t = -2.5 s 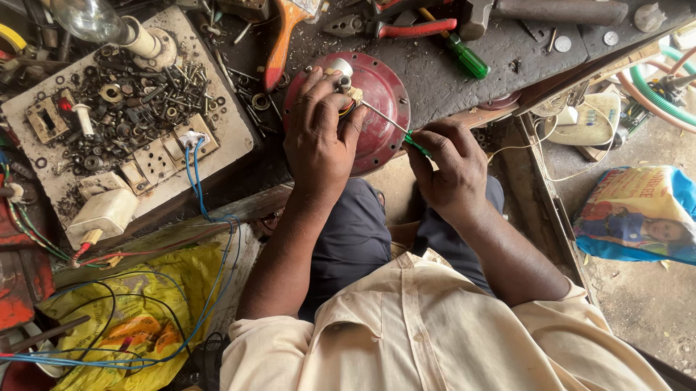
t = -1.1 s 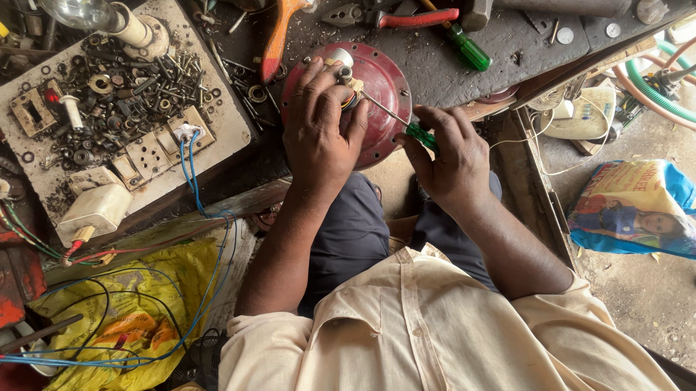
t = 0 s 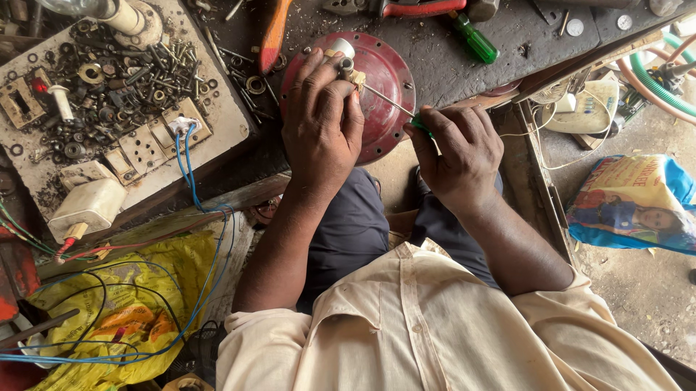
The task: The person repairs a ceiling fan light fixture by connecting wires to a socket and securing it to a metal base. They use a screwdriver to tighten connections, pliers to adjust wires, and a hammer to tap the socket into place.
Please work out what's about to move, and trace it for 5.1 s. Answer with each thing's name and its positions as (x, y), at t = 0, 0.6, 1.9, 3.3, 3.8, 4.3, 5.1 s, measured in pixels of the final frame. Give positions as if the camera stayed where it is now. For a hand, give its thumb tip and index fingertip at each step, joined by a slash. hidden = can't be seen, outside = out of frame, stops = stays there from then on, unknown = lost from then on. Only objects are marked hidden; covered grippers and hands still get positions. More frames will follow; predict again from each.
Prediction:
small green-handled screwdriver: (406, 113) (407, 115) (400, 112) (394, 108) (438, 13) (404, 23) (396, 28)
round maroon ceiling fan motor: (349, 98) (348, 98) (352, 98) (351, 100) (352, 108) (357, 112) (352, 110)
right hand: (408, 125)/(424, 111) (411, 126)/(422, 120) (403, 131)/(407, 108) (402, 115)/(395, 110) (433, 37)/(451, 2) (402, 32)/(404, 16) (394, 35)/(398, 14)

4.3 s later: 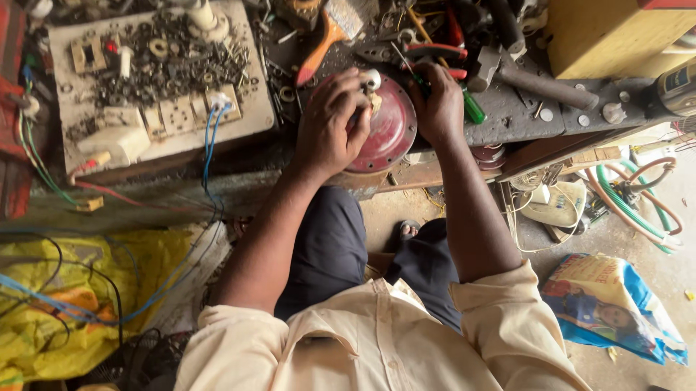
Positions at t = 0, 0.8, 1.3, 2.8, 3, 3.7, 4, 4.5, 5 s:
round maroon ceiling fan motor: (367, 122) (363, 118) (369, 110) (379, 125) (379, 129) stops
left hand: (365, 108)/(361, 106) (363, 102)/(357, 100) (379, 115)/(369, 96) (400, 104)/(373, 90) (406, 102)/(376, 89) (406, 100)/(376, 91) (381, 96)/(357, 75) (372, 109)/(362, 85) (374, 97)/(367, 79)
right hand: (411, 81)/(415, 70) (405, 82)/(411, 68) (435, 64)/(422, 55) (420, 89)/(427, 80) (419, 91)/(427, 85) stops

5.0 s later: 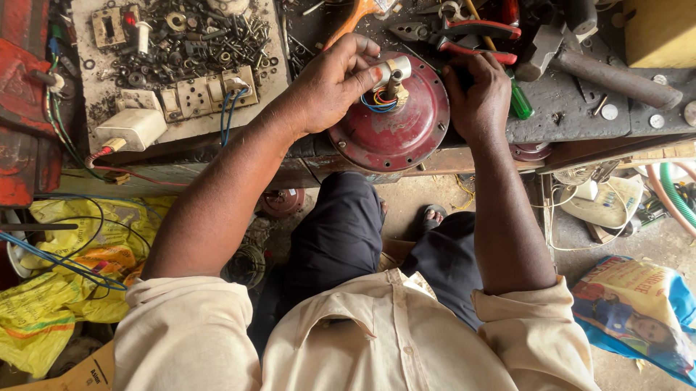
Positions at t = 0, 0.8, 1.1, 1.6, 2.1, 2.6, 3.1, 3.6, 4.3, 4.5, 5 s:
round maroon ceiling fan motor: (388, 112) (393, 111) (393, 112) (392, 82) stops
blue and black test leads with red clip: (54, 258) (54, 258) (54, 258) (54, 258) (52, 247) (136, 275) (219, 241) (347, 248) (427, 253) (450, 257) (416, 215)
left hand: (384, 72)/(379, 51) (387, 76)/(376, 48) (378, 74)/(366, 48) (239, 167)/(219, 153) (43, 224)/(55, 234) (174, 285)/(187, 272) (335, 264)/(332, 257) (332, 261)/(328, 257) (305, 245)/(296, 211) (386, 265)/(392, 228) (422, 220)/(424, 217)
right hand: (447, 70)/(455, 66) (450, 69)/(458, 64) (449, 66)/(456, 62) (443, 59)/(450, 39) (459, 60)/(479, 31) (374, 155)/(386, 94) (181, 250)/(188, 219) (651, 52)/outside (570, 234)/(529, 241) (482, 252)/(450, 268) (396, 247)/(388, 242)

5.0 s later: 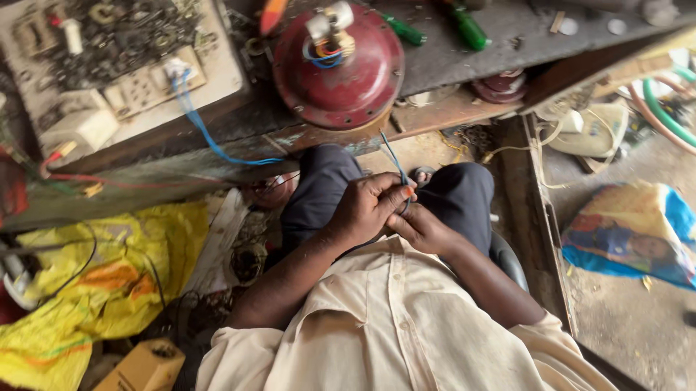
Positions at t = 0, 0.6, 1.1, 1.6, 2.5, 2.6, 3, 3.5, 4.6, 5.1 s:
round maroon ceiling fan motor: (338, 65) (338, 65) (338, 65) (338, 65) (357, 71) (359, 71) (361, 75) (354, 79) (354, 86) (354, 94)
blue and black test leads with red clip: (405, 187) (417, 184) (422, 161) (426, 191) (447, 192) (445, 191) (416, 160) (405, 146) (406, 144) (410, 139)
left hand: (408, 190)/(410, 186) (413, 194)/(409, 188) (409, 192)/(404, 181) (255, 93)/(191, 58) unknown
right hand: (392, 223)/(384, 220) (438, 177)/(436, 164) (410, 181)/(410, 174) (470, 157)/(466, 151) (510, 132)/(510, 122) (501, 129)/(501, 118) (446, 87)/(445, 79) (417, 71)/(415, 61) (408, 73)/(407, 65) (423, 67)/(420, 59)

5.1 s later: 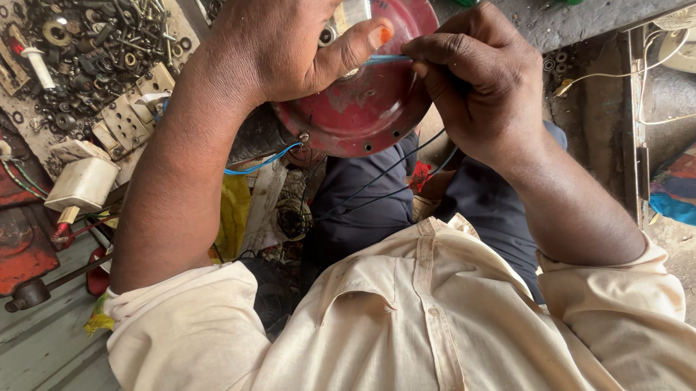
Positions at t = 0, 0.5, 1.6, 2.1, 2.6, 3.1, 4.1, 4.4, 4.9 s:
round maroon ceiling fan motor: (353, 76) (356, 77) (376, 170) (388, 177) (392, 176) (393, 173) (385, 177) (377, 186) (365, 197)
blue and black test leads with red clip: (419, 149) (423, 150) (450, 246) (453, 252) (453, 252) (454, 250) (440, 258) (429, 257) (427, 256)
left hand: (370, 40)/(342, 12) (358, 19)/(363, 3) (391, 138)/(386, 121) (406, 152)/(398, 136) (409, 151)/(401, 135) (410, 148)/(403, 131) (408, 149)/(394, 142) (394, 162)/(378, 152) (384, 171)/(366, 160)
right hand: (426, 62)/(417, 57) (428, 64)/(414, 59) (437, 173)/(429, 161) (444, 183)/(438, 171) (447, 183)/(440, 169) (447, 179)/(442, 165) (441, 178)/(433, 170) (434, 176)/(428, 174) (417, 176)/(413, 173)

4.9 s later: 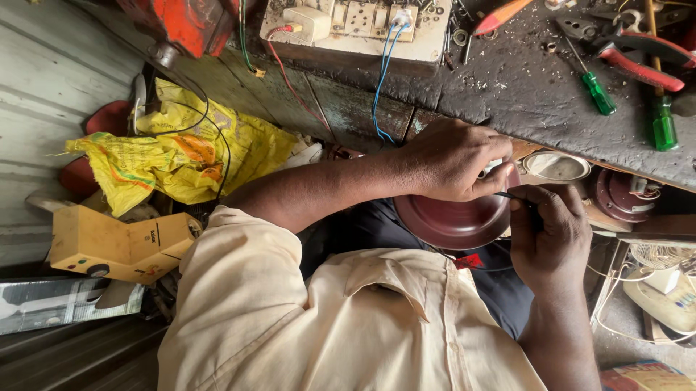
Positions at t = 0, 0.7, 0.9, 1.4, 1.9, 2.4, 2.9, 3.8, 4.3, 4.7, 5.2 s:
round maroon ceiling fan motor: (455, 195) (463, 198) (465, 197) (468, 198) (470, 198) (471, 199) stops
left hand: (509, 177)/(494, 164) (505, 179)/(500, 167) (506, 179)/(499, 168) (510, 179)/(501, 167) (511, 181)/(501, 169) (514, 183)/(502, 170) stops
right hand: (516, 201)/(518, 196) (516, 209)/(518, 200) (514, 209)/(517, 200) (517, 212)/(519, 202) (518, 214)/(519, 204) (517, 216)/(519, 206) stops

